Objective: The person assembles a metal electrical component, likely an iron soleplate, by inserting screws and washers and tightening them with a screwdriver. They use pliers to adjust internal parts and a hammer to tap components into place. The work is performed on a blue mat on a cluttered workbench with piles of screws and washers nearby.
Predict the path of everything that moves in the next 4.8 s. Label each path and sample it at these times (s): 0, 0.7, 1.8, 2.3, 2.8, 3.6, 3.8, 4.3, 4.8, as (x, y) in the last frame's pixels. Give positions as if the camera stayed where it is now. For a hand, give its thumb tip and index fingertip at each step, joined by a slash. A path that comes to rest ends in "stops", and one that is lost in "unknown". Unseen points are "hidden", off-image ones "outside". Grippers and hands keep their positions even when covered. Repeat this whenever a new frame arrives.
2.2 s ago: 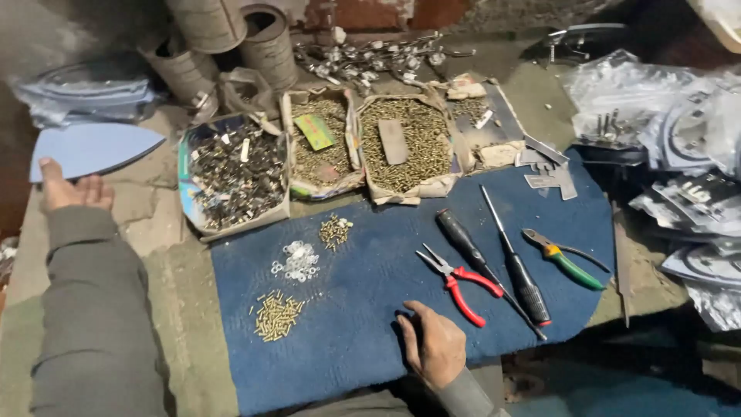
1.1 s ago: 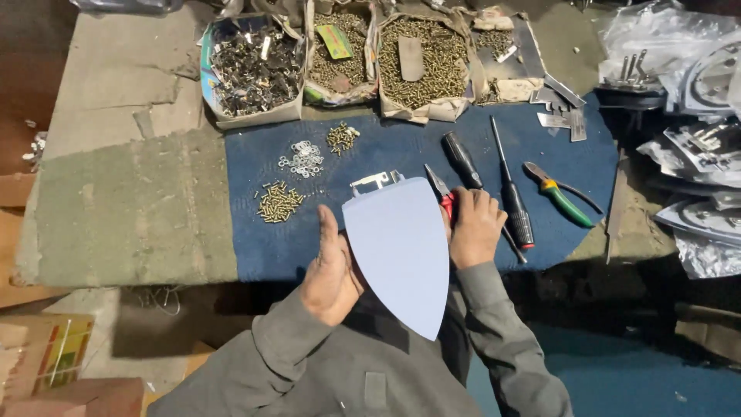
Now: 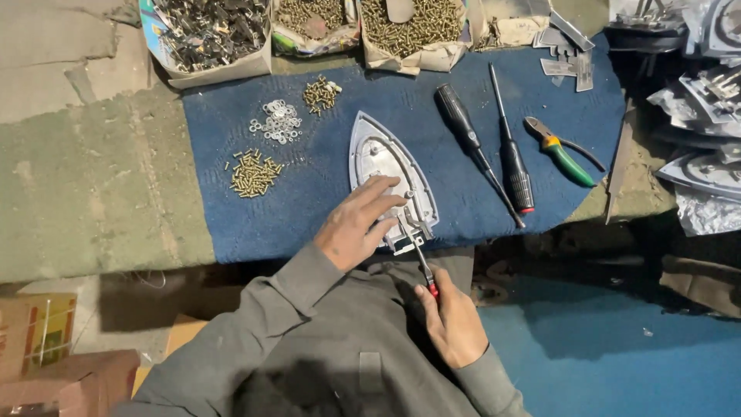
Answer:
blue-grey iron soleplate: (391, 180) (401, 169) (409, 162) (403, 170) (399, 173) (414, 179) (409, 178) (412, 198) (641, 274)
red-handled needle-nose pliers: (430, 281) (433, 286) (440, 282) (444, 281) (444, 280) (437, 284) (438, 273) (434, 270) (613, 359)
left hand: (395, 217)/(402, 205) (426, 243)/(419, 241) (419, 249)/(440, 236) (429, 253)/(427, 214) (432, 257)/(427, 219) (434, 207)/(440, 225) (414, 192)/(427, 210) (394, 203)/(391, 178) (365, 225)/(369, 206)
right hand: (420, 287)/(423, 273) (420, 291)/(433, 293) (426, 287)/(431, 288) (428, 285)/(429, 288) (426, 281)/(431, 283) (426, 284)/(433, 282) (426, 276)/(434, 265) (407, 266)/(425, 256) (614, 336)/(624, 346)

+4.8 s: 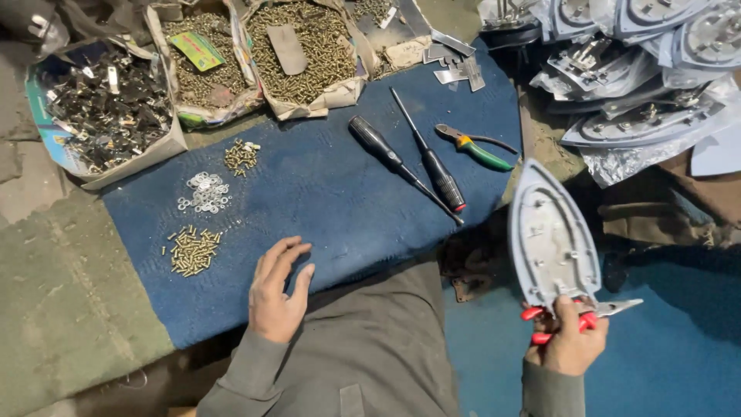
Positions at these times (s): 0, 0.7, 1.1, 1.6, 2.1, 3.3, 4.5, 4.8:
blue-grey iron soleplate: (552, 241) (495, 179) (484, 171) (477, 170) stops
red-handled needle-nose pliers: (575, 317) (527, 240) (521, 239) (366, 267) (325, 219) (421, 241) (368, 310) (367, 307)
left hand: (309, 267)/(308, 247) (322, 269)/(320, 249) (386, 313)/(377, 243) (110, 162)/(99, 140) outside (317, 244)/(328, 234) (302, 266)/(328, 261) (335, 266)/(325, 274)
right hand: (566, 298)/(578, 303) (518, 228)/(531, 217) (508, 228)/(524, 218) (368, 277)/(357, 244) (319, 228)/(324, 206) (416, 236)/(413, 234) (360, 320)/(367, 313) (358, 317)/(366, 313)

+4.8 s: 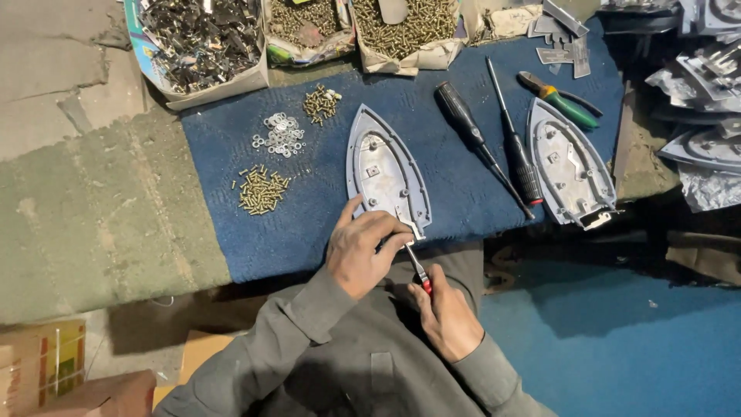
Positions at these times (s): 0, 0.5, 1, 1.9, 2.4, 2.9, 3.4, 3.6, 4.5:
blue-grey iron soleplate: (387, 171) (389, 172) (387, 169) (375, 210) stops
red-handled needle-nose pliers: (424, 280) (435, 279) (436, 274) (453, 176) stops
left hand: (411, 234)/(399, 240) (388, 210)/(395, 197) (413, 255)/(422, 227) (257, 149)/(254, 131) (266, 138)/(261, 129) (340, 200)/(342, 193) (338, 195)/(339, 189) (340, 193)/(343, 189) (237, 118)/(238, 100)
right hand: (414, 288)/(421, 286) (423, 281)/(438, 294) (424, 282)/(437, 286) (441, 181)/(459, 158) (439, 182)/(456, 153) (291, 39)/(294, 30) (361, 98)/(355, 93) (385, 184)/(385, 183) (418, 200)/(414, 195)

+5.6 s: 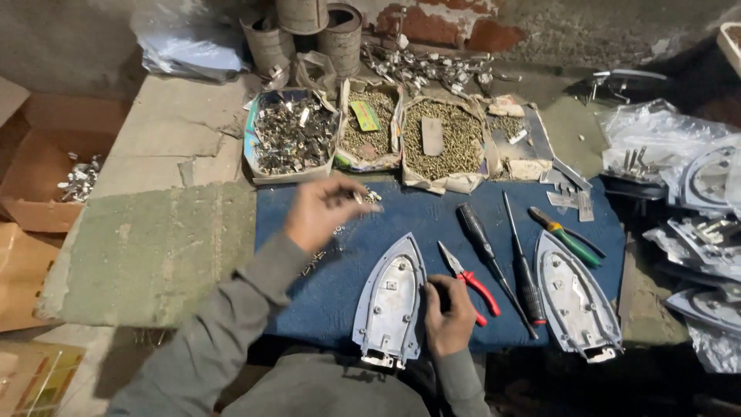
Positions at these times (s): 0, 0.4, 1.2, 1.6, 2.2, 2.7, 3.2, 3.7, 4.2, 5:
black screwdriver with red cap: (524, 271) (524, 271) (524, 271) (524, 271) (520, 260) (588, 237) (447, 249) (448, 242) (439, 245) (396, 214)
small metal contact strip: (366, 198) (402, 279) (383, 304) (390, 306) (389, 303) (386, 298) hidden hidden hidden hidden
left hand: (364, 205)/(363, 190) (405, 278)/(409, 266) (386, 308)/(389, 304) (388, 312)/(391, 301) (391, 310)/(388, 296) (387, 307)/(391, 276) (376, 305)/(391, 270) (381, 310)/(392, 272) (384, 310)/(388, 273) (390, 303)/(388, 265)
right hand: (430, 286)/(430, 280) (428, 278)/(428, 271) (391, 283)/(392, 279) (396, 290)/(397, 284) (490, 268)/(497, 269) (591, 228)/(616, 222) (417, 262)/(431, 244) (404, 261)/(424, 223) (398, 257)/(419, 221) (382, 225)/(372, 216)

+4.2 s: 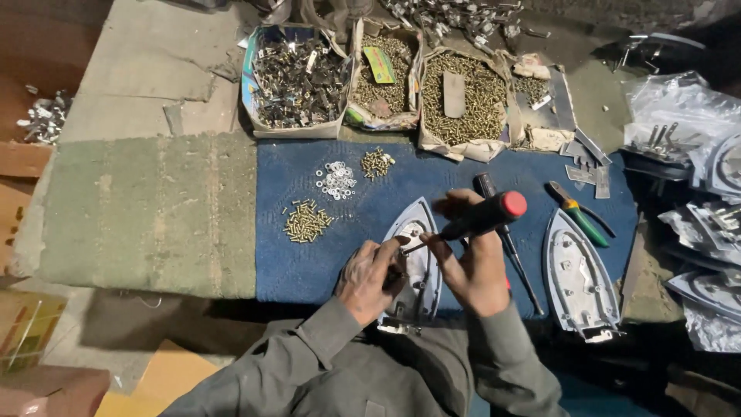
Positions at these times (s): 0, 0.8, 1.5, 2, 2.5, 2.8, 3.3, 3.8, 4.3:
blue-grey iron soleplate: (581, 276) (581, 276) (581, 276) (581, 276) (581, 276) (581, 276) (581, 276) (595, 277) (616, 294)
black screwdriver with red cap: (469, 222) (450, 195) (560, 243) (498, 247) (516, 262) stops
thermostat with white ceramic block and metal strips: hidden hidden hidden hidden hidden hidden (392, 179) (440, 271) (444, 306)
left hand: (391, 280)/(399, 244) (401, 275)/(401, 236) (406, 279)/(402, 268) (411, 271)/(402, 270) (398, 223)/(391, 209) (395, 224)/(387, 214) (385, 206)/(388, 203) (449, 274)/(456, 245) (440, 319)/(445, 255)
right hand: (421, 232)/(447, 194) (427, 203)/(411, 191) (658, 243)/(634, 249) (500, 250)/(512, 237) (463, 63)/(464, 61) (433, 30)/(431, 33) (416, 159)/(416, 156) (570, 316)/(599, 293) (463, 275)/(455, 274)

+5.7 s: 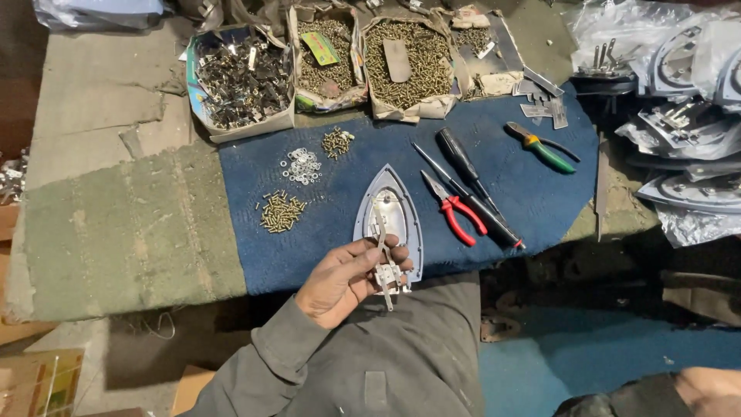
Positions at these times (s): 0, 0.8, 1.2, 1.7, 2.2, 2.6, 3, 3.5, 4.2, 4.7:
black-handled socket driver: (472, 175) (472, 175) (472, 175) (472, 175) (472, 175) (488, 142) (421, 269) (417, 253) (425, 243) (430, 239)
thermostat with white ceramic block and metal strips: (387, 269) (397, 271) (418, 308) (420, 305) (414, 296) (375, 237) (360, 209) (358, 203) stops
left hand: (378, 250)/(396, 241) (404, 288)/(410, 233) (427, 323)/(421, 256) (428, 318)/(416, 252) (422, 307)/(417, 248) (385, 253)/(390, 225) (371, 220)/(373, 198) (352, 218)/(366, 187) (361, 210)/(363, 188) (356, 213)/(364, 184)

